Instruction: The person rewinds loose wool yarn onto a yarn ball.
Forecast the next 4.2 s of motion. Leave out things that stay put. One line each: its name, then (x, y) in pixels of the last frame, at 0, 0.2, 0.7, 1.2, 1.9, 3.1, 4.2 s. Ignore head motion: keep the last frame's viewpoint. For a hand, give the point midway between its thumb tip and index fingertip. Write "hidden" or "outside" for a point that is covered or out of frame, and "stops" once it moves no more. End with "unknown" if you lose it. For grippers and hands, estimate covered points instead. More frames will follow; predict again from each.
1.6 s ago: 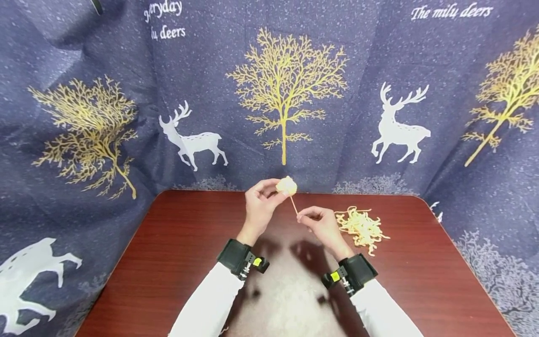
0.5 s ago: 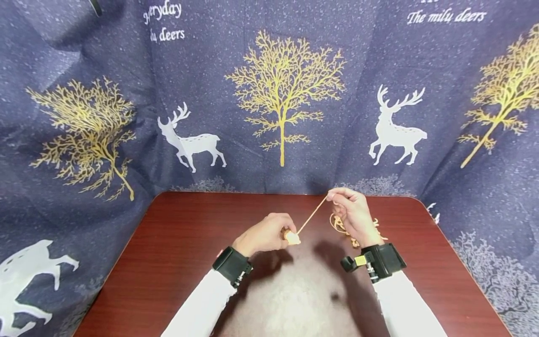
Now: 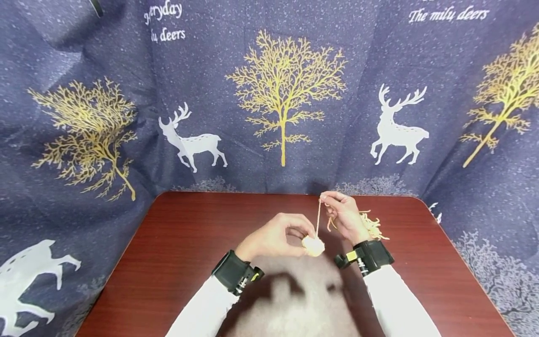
small pale yellow yarn ball: (313, 245) (314, 232) (289, 183) (282, 198) (307, 251) (288, 191) (301, 252)
left hand: (312, 247) (312, 232) (286, 185) (280, 200) (307, 255) (286, 194) (298, 252)
right hand: (322, 197) (315, 205) (302, 224) (309, 236) (331, 194) (301, 233) (335, 190)

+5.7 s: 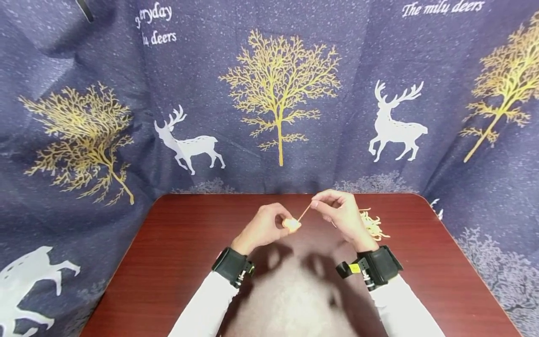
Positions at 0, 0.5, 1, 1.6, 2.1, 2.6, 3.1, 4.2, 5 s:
small pale yellow yarn ball: (291, 225) (307, 243) (298, 197) (290, 204) (290, 208) (295, 227) (284, 186) (300, 228) (285, 186)
left hand: (290, 226) (305, 243) (293, 199) (287, 204) (287, 209) (292, 226) (278, 188) (297, 226) (282, 188)
right hand: (312, 203) (315, 196) (299, 224) (302, 216) (304, 199) (304, 196) (295, 202) (308, 192) (290, 208)

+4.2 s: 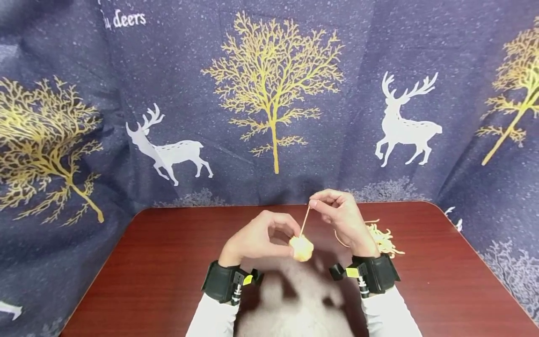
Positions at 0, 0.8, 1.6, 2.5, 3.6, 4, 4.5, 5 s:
small pale yellow yarn ball: (301, 248) (282, 196) (295, 237) (288, 200) (299, 208) (290, 197) stops
left hand: (297, 246) (278, 199) (291, 237) (285, 203) (291, 209) (283, 201) (285, 194) (285, 195)
right hand: (309, 203) (288, 223) (305, 207) (289, 223) (306, 203) (300, 207) stops

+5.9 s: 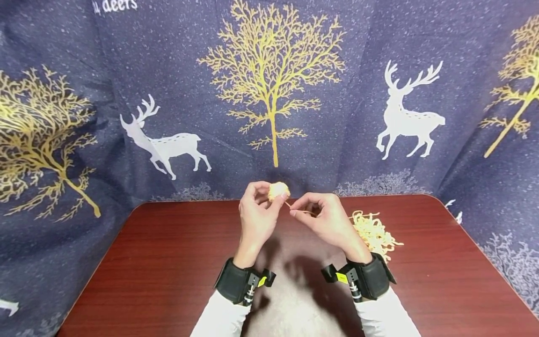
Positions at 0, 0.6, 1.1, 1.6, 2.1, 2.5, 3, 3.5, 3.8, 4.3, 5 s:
small pale yellow yarn ball: (279, 192) (301, 219) (301, 204) (289, 189) (292, 198) (300, 218) (306, 221) (306, 223) (307, 220) (293, 194) (290, 199)
left hand: (279, 191) (302, 220) (298, 204) (282, 189) (294, 196) (302, 214) (305, 220) (306, 220) (305, 218) (289, 191) (291, 200)
right hand: (291, 212) (310, 201) (304, 201) (292, 211) (294, 215) (308, 202) (309, 199) (312, 198) (310, 199) (301, 204) (298, 208)

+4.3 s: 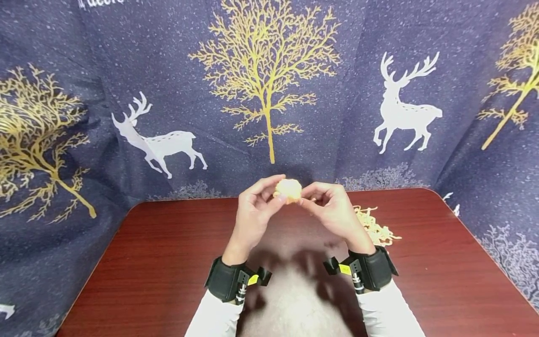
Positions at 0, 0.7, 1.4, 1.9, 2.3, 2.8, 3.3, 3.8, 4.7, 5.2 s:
small pale yellow yarn ball: (289, 191) (286, 196) (294, 207) (270, 181) (280, 192) (299, 224) (291, 199) (277, 184) (287, 203) (302, 225)
left hand: (285, 188) (287, 197) (291, 206) (266, 184) (278, 194) (299, 223) (286, 198) (274, 184) (291, 205) (300, 225)
right hand: (298, 201) (294, 205) (303, 198) (288, 210) (294, 204) (312, 192) (300, 198) (292, 204) (297, 203) (305, 197)

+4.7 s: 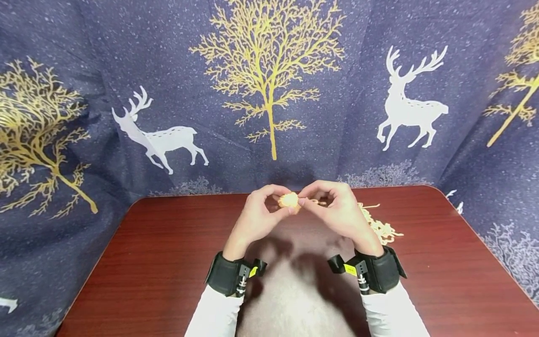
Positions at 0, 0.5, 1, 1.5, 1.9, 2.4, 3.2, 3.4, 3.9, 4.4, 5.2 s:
small pale yellow yarn ball: (289, 201) (304, 224) (283, 185) (284, 188) (300, 223) (282, 191) (287, 199) (299, 222) (291, 208) (279, 182) (307, 229)
left hand: (292, 203) (302, 224) (276, 188) (281, 190) (297, 224) (273, 192) (286, 202) (297, 224) (285, 210) (275, 186) (303, 229)
right hand: (299, 201) (307, 195) (294, 201) (293, 204) (307, 197) (297, 202) (303, 199) (313, 188) (302, 194) (291, 209) (311, 187)

